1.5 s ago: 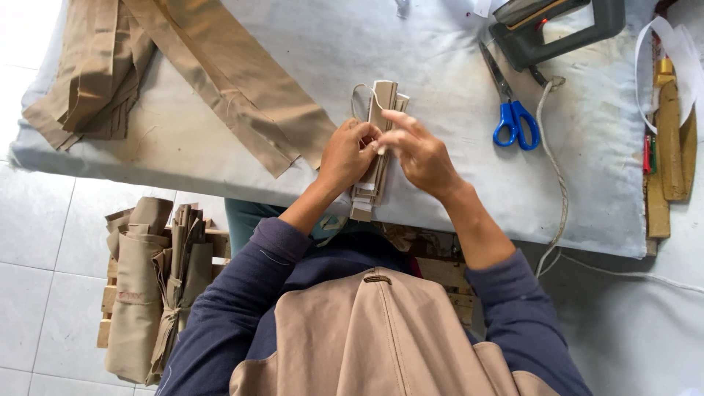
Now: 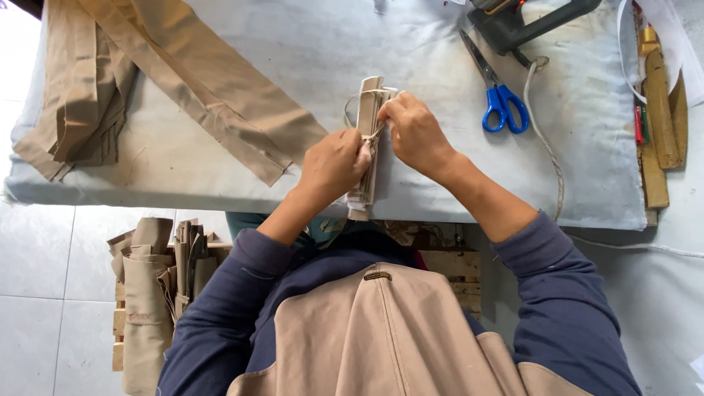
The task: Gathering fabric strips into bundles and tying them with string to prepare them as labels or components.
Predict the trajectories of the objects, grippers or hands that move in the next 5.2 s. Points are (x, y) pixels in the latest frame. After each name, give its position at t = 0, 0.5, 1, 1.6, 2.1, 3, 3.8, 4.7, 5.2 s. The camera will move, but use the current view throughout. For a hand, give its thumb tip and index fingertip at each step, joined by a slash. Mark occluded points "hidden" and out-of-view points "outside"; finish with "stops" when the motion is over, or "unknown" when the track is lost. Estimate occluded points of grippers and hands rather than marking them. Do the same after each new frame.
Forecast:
bundle of folded tan fabric strips: (366, 147) (368, 149) (368, 149) (368, 149) (368, 149) (368, 149) (368, 149) (366, 147) (257, 216)
blue-handled scissors: (494, 86) (494, 86) (503, 143) (480, 167) (428, 162) (440, 164) (443, 147) (462, 88) (462, 88)
length of tan tying string: (357, 116) (342, 102) (350, 95) (355, 99) (370, 124) (344, 151) (345, 153) (258, 260) (253, 266)
left hand: (367, 149)/(354, 153) (348, 143)/(329, 158) (388, 126)/(375, 124) (389, 126)/(376, 128) (386, 105)/(384, 100) (360, 147)/(356, 146) (354, 148)/(350, 149) (359, 235)/(357, 232) (287, 227)/(288, 211)
right hand: (389, 120)/(382, 118) (454, 93)/(437, 82) (509, 171)/(519, 166) (472, 202)/(481, 190) (447, 198)/(454, 180) (464, 203)/(479, 173) (464, 177)/(473, 160) (359, 164)/(380, 145) (276, 234)/(263, 206)

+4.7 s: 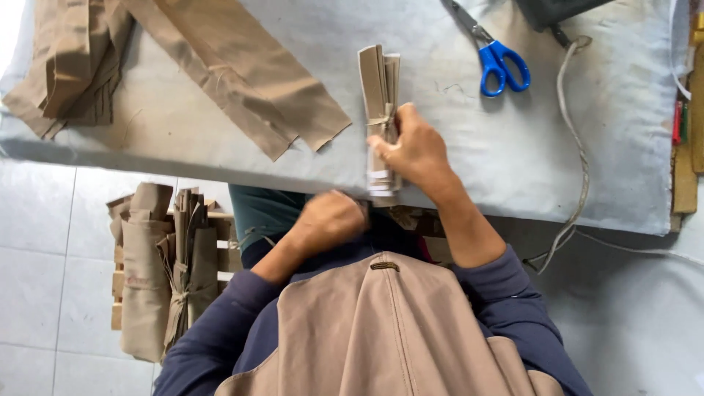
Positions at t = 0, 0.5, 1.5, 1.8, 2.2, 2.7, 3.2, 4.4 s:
bundle of folded tan fabric strips: (381, 124) (258, 192) (297, 210) (232, 239) (116, 307) (150, 287) (141, 294) hidden
blue-handled scissors: (487, 46) (487, 46) (487, 46) (487, 46) (487, 46) (487, 46) (487, 46) (481, 85)
length of tan tying string: (259, 236) (253, 242) (245, 249) (245, 249) (245, 249) (245, 249) (245, 249) hidden
left hand: (365, 219)/(363, 215) (290, 204)/(291, 188) (286, 230)/(285, 221) (232, 237)/(232, 225) (130, 310)/(106, 296) (172, 285)/(142, 281) (196, 271)/(184, 262) (343, 145)/(337, 111)
right hand: (372, 143)/(395, 124) (278, 213)/(265, 183) (292, 212)/(290, 174) (241, 239)/(231, 214) (218, 267)/(214, 262) (254, 249)/(245, 243) (264, 261)/(249, 241) (477, 123)/(513, 99)

